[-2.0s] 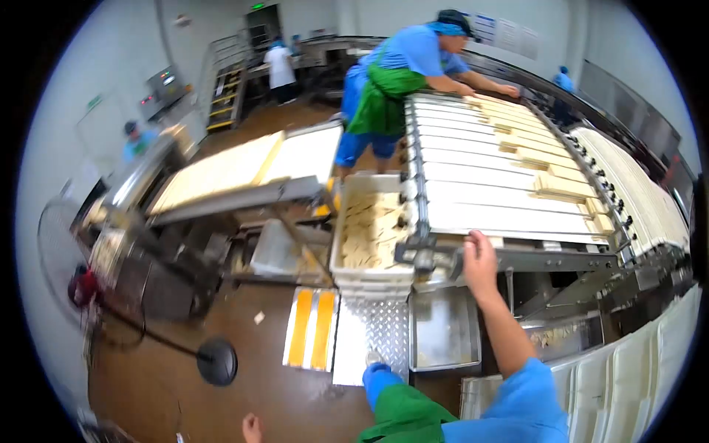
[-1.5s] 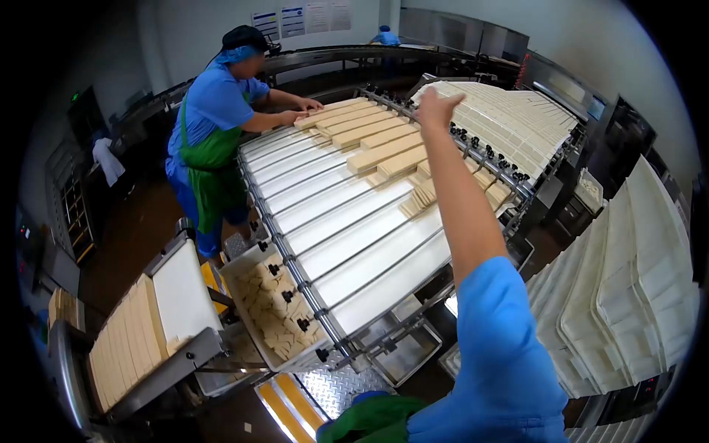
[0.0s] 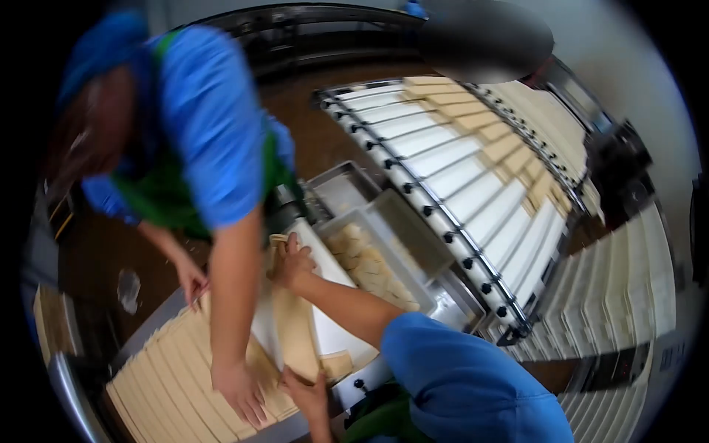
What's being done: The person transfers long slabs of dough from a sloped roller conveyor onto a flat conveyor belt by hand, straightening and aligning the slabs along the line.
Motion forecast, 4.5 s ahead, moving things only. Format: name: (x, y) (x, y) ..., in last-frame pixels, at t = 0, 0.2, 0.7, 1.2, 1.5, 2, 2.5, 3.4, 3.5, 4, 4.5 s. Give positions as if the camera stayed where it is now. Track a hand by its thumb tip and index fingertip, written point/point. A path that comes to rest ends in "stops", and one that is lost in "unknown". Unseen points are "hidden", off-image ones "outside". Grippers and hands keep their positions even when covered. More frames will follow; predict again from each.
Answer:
long beige dough slab stack: (294, 321) (310, 291) (513, 248) (539, 224) (541, 219) (548, 206) (551, 202) stops
long beige dough slab stack: hidden hidden hidden hidden hidden hidden (384, 288) (252, 381) (261, 364) (403, 270) (556, 253)
left hand: (322, 375)/(282, 368) (323, 361)/(284, 351) (503, 282)/(510, 250) (537, 247)/(539, 231) (540, 240)/(543, 225) (544, 225)/(549, 213) (487, 249)/(481, 230) (307, 390)/(275, 397) (310, 388)/(279, 394) (357, 335)/(331, 324) (537, 289)/(544, 265)
right hand: (270, 276)/(283, 243) (301, 261)/(318, 231) (534, 218)/(538, 223) (549, 195)/(550, 200) (551, 191)/(551, 195) (556, 190)/(560, 186) (507, 224)/(507, 205) (227, 327)/(209, 304) (238, 311)/(232, 278) (390, 237)/(412, 222) (556, 233)/(560, 235)

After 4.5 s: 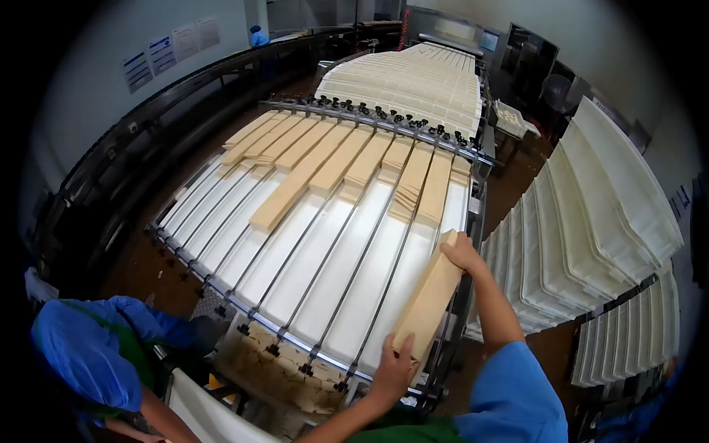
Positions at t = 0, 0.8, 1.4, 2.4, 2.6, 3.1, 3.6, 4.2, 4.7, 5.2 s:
long beige dough slab stack: (428, 305) (454, 223) (457, 198) hidden hidden (460, 192) stops
long beige dough slab stack: hidden hidden hidden outside outside (218, 436) (289, 322) (363, 225) (374, 201) (386, 179)
small dough offcut: hidden hidden hidden hidden hidden hidden hidden hidden (364, 230) (262, 368)
left hand: (415, 363)/(409, 334) (455, 269)/(450, 251) (451, 246)/(454, 226) outside outside outside (266, 388)/(232, 371) (351, 267)/(348, 243) (360, 238)/(362, 216) (268, 379)/(242, 366)
right hand: (442, 245)/(457, 236) (455, 179)/(458, 181) (449, 190)/(455, 177) outside/(176, 438) outside (182, 417)/(175, 391) (302, 268)/(329, 249) (375, 170)/(385, 173) (376, 169)/(385, 157) (299, 316)/(291, 291)

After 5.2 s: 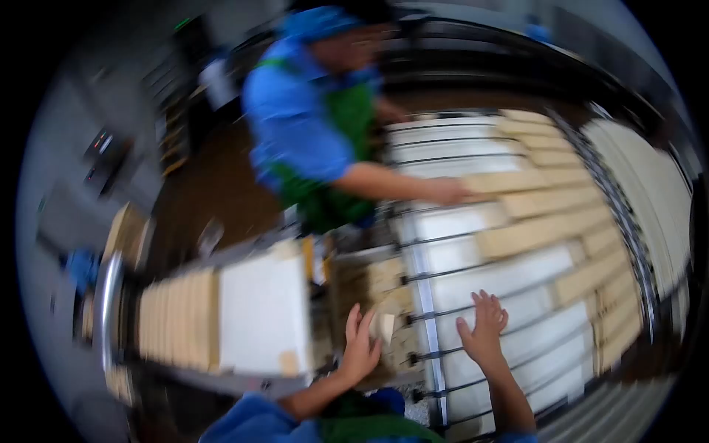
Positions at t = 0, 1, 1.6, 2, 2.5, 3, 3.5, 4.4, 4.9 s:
long beige dough slab stack: (204, 319) (182, 317) (279, 302) (478, 288) (532, 271) (557, 260) (566, 256) stops
long beige dough slab stack: hidden hidden hidden hidden hidden hidden (200, 319) (201, 320) (273, 304)
left hand: (378, 339)/(372, 311) (219, 360)/(202, 352) (269, 337)/(252, 314) (418, 314)/(422, 279) (482, 297)/(495, 275) (507, 282)/(519, 257) (270, 338)/(253, 323) (227, 359)/(210, 349) (264, 345)/(248, 325)
right hand: (458, 322)/(473, 297) (198, 292)/(207, 274) (317, 273)/(353, 267) (528, 262)/(539, 269) (571, 243)/(571, 251) (552, 248)/(570, 240) (361, 292)/(369, 263) (213, 290)/(223, 268) (290, 276)/(322, 262)

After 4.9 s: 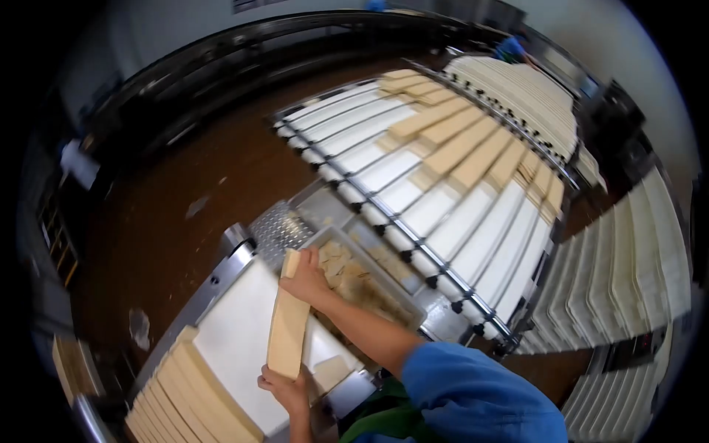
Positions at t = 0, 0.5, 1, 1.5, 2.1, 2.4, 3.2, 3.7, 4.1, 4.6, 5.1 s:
long beige dough slab stack: (290, 316) (494, 233) (503, 208) (511, 194) (516, 181) stops
long beige dough slab stack: hidden hidden hidden hidden (230, 383) (222, 384) (259, 339) (478, 255) (521, 233) (527, 216) (532, 202)
small dough offcut: hidden hidden hidden (505, 215) (328, 320) hidden hidden hidden hidden hidden hidden
left hand: (298, 371)/(269, 363) (486, 272)/(484, 245) (495, 236)/(500, 217) (502, 218)/(508, 200) (324, 338)/(292, 335) (275, 419)/(253, 432) (294, 382)/(261, 382) (450, 310)/(448, 277) (507, 275)/(510, 257) (516, 249)/(522, 231) (431, 266)/(422, 241)
right hand: (284, 282)/(304, 252) (504, 201)/(511, 198) (516, 172)/(520, 175) (513, 172)/(522, 164) (360, 265)/(354, 241) (244, 342)/(232, 317) (246, 303)/(261, 266) (497, 222)/(511, 216) (527, 197)/(530, 204) (535, 187)/(539, 186) (468, 216)/(468, 195)

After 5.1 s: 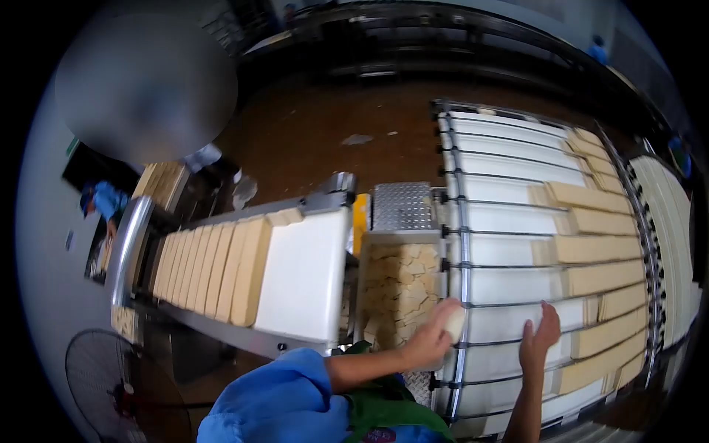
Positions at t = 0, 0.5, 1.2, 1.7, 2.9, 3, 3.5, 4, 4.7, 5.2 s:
long beige dough slab stack: (250, 271) (270, 271) (286, 280) (363, 275) (552, 409) (555, 406) (567, 403) (606, 387) stops
long beige dough slab stack: hidden hidden (253, 271) (253, 271) (253, 271) (253, 271) (253, 271) (253, 271) (274, 283) (312, 269)
left hand: (445, 333)/(458, 306) (255, 324)/(232, 315) (262, 318)/(246, 303) (311, 311)/(300, 283) (513, 441)/(537, 420) (517, 440)/(542, 419) (535, 425)/(558, 417) (511, 388)/(538, 368) (264, 324)/(242, 314) (287, 319)/(271, 295)
right hand: (528, 323)/(546, 304) (294, 264)/(300, 240) (268, 238)/(286, 218) (381, 257)/(420, 253) (609, 380)/(604, 385) (609, 380)/(606, 380) (614, 379)/(615, 377) (578, 370)/(588, 362) (269, 243)/(279, 222) (310, 231)/(336, 215)

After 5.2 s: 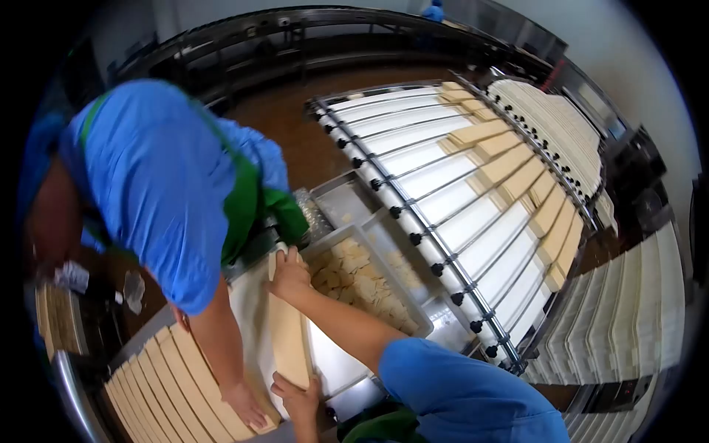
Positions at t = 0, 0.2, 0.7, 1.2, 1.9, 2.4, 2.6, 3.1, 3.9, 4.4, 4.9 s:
long beige dough slab stack: (288, 321) (324, 286) (419, 181) (445, 169) (473, 157) stops
long beige dough slab stack: hidden hidden hidden hidden (221, 374) (210, 385) (210, 384) (286, 340) (418, 255) (445, 166) (420, 153)
left hand: (313, 383)/(277, 373) (322, 349)/(289, 333) (400, 196)/(395, 174) (426, 187)/(428, 173) (287, 370)/(259, 374) (263, 416)/(236, 425) (264, 414)/(238, 421) (306, 380)/(272, 375) (398, 298)/(384, 272) (421, 204)/(409, 176) (388, 174)/(379, 154)
right hand: (267, 284)/(283, 252) (332, 245)/(354, 222) (455, 155)/(462, 160) (467, 149)/(477, 148) (343, 273)/(336, 246) (187, 342)/(182, 315) (185, 348)/(182, 316) (275, 277)/(289, 247) (458, 206)/(454, 199) (461, 139)/(471, 145) (443, 137)/(444, 143)

